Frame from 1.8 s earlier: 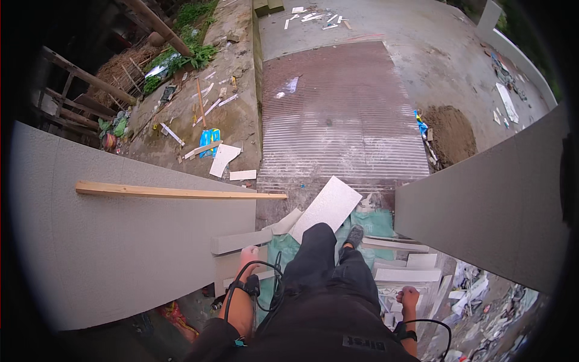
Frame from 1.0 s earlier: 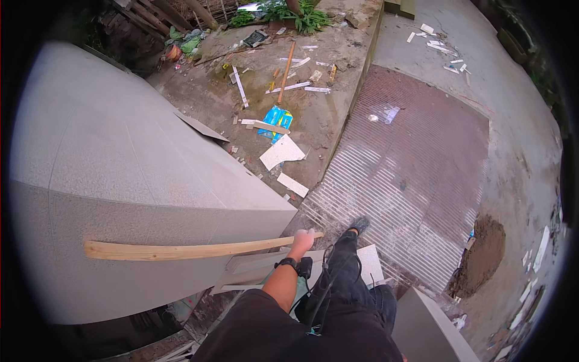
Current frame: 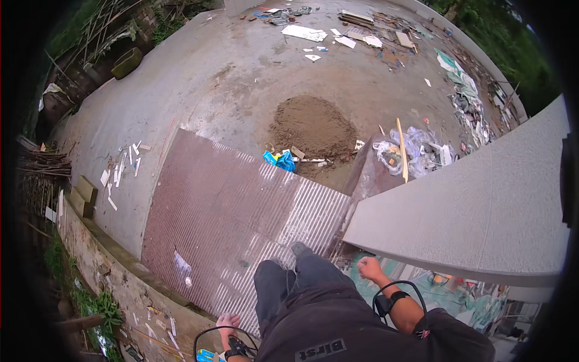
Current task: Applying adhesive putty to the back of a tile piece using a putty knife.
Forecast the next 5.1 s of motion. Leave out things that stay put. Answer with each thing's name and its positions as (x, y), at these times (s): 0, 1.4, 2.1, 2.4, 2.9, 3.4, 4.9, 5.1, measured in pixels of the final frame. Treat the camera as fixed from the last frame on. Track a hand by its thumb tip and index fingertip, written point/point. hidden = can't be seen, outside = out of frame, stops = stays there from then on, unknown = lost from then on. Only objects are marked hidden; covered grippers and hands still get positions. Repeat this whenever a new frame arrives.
left hand: (227, 313)/(228, 312) (239, 157)/(240, 160) (280, 132)/(280, 135) (276, 131)/(276, 134) (281, 121)/(281, 124) (279, 115)/(281, 121) (333, 147)/(332, 147) (339, 166)/(336, 165)
right hand: (359, 264)/(359, 266) (372, 216)/(370, 219) (380, 225)/(378, 227) (379, 219)/(378, 220) (381, 227)/(379, 226) (379, 224)/(378, 222) (259, 286)/(259, 287) (236, 294)/(236, 294)

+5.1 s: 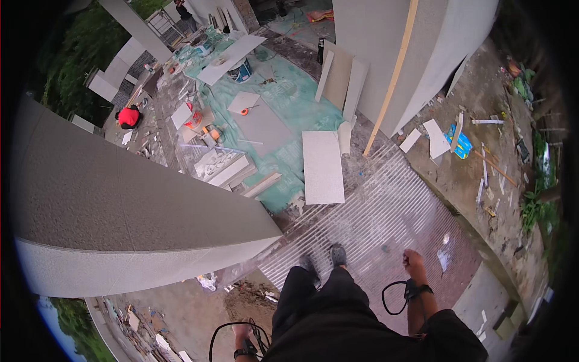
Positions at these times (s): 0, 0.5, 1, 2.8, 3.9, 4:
left hand: (248, 318)/(249, 320) (281, 259)/(282, 262) (274, 222)/(277, 223) (229, 110)/(231, 112) (248, 34)/(249, 36) (250, 32)/(251, 33)
right hand: (403, 252)/(403, 251) (426, 262)/(425, 263) (427, 205)/(425, 208) (339, 84)/(339, 86) (322, 37)/(325, 40) (320, 36)/(326, 40)

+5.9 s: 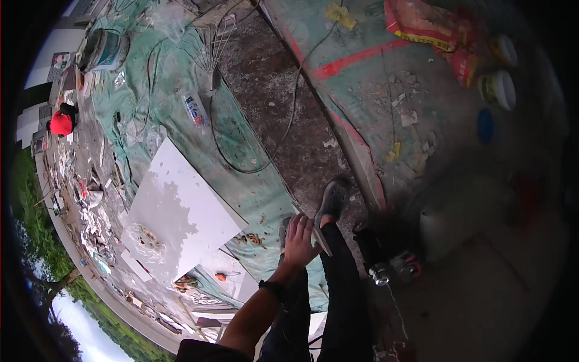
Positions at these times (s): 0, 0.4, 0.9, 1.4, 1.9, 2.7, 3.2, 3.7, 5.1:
rectangular grey-beige tile piece: (319, 237) (461, 262) (548, 268) hidden hidden (514, 186) (494, 185) (507, 212) (525, 180)
left hand: (319, 241)/(312, 219) (448, 300)/(476, 286) (498, 309)/(495, 307) (556, 223)/(541, 210) unknown
right hand: (361, 284)/(363, 282) (457, 325)/(453, 314) unknown

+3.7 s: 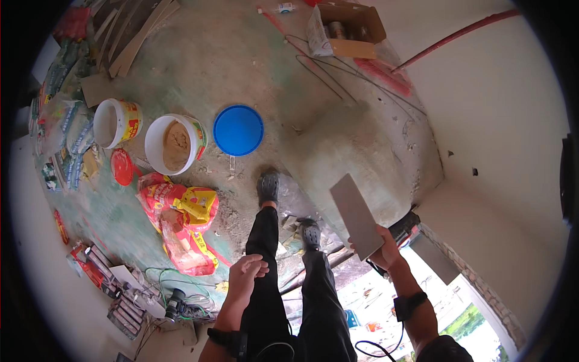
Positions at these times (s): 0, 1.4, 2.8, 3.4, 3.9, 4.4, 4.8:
rectangular grey-beige tile piece: (356, 216) (302, 193) hidden hidden hidden (68, 43) hidden
left hand: (259, 264)/(261, 259) (284, 202)/(282, 196) unknown
right hand: (376, 227)/(357, 228) (394, 224)/(385, 223) (559, 133)/(438, 66) unknown

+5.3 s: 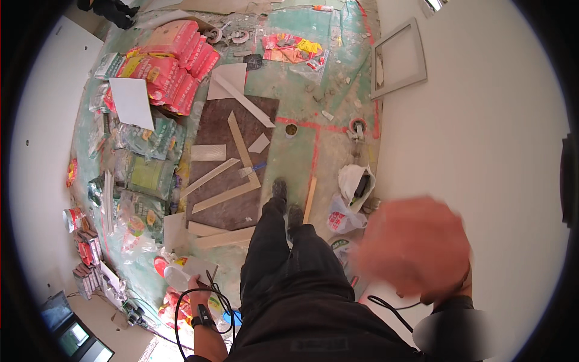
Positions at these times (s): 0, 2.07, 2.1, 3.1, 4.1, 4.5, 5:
rectangular grey-beige tile piece: (192, 272) (219, 189) (218, 192) (190, 302) (206, 289) stops
putty knife with blue handle: (252, 169) (255, 149) (255, 147) (201, 182) (172, 277) (172, 277) (166, 279)
left hand: (198, 276)/(200, 271) (222, 193)/(219, 191) (221, 196)/(218, 194) (191, 304)/(190, 302) (208, 289)/(209, 288) stops
right hand: (367, 262)/(369, 255) (264, 150)/(265, 146) (264, 146)/(266, 143) (208, 175)/(208, 177) (170, 273)/(166, 269) (169, 273)/(166, 270) (163, 275)/(160, 275)

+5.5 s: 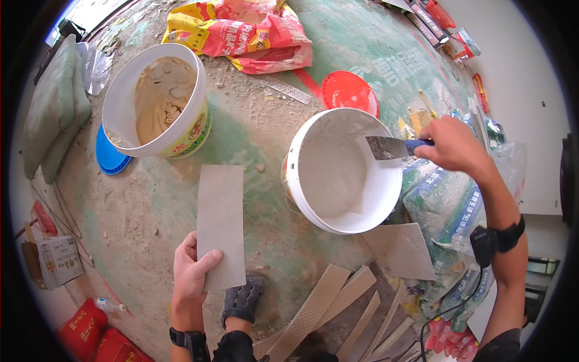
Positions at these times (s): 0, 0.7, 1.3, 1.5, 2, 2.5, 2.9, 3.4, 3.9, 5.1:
rectangular grey-beige tile piece: (221, 226) (213, 226) (212, 228) (217, 229) (260, 216) (275, 207) (282, 201) (275, 211) (245, 206) (240, 211)
putty knife with blue handle: (400, 148) (353, 107) (322, 153) (347, 169) (416, 183) (436, 187) (400, 211) (323, 201) (327, 225) (317, 268)
left hand: (220, 250)/(214, 234) (212, 251)/(208, 234) (211, 253)/(207, 236) (215, 263)/(209, 237) (259, 273)/(249, 220) (277, 262)/(265, 206) (284, 259)/(274, 203) (276, 270)/(272, 210) (235, 257)/(250, 204) (214, 270)/(233, 216)
right hand: (424, 153)/(433, 149) (375, 93)/(379, 86) (344, 148)/(350, 148) (381, 173)/(392, 166) (437, 203)/(435, 198) (459, 217)/(444, 210) (438, 260)/(434, 229) (356, 247)/(352, 228) (364, 274)/(353, 252) (354, 280)/(347, 290)

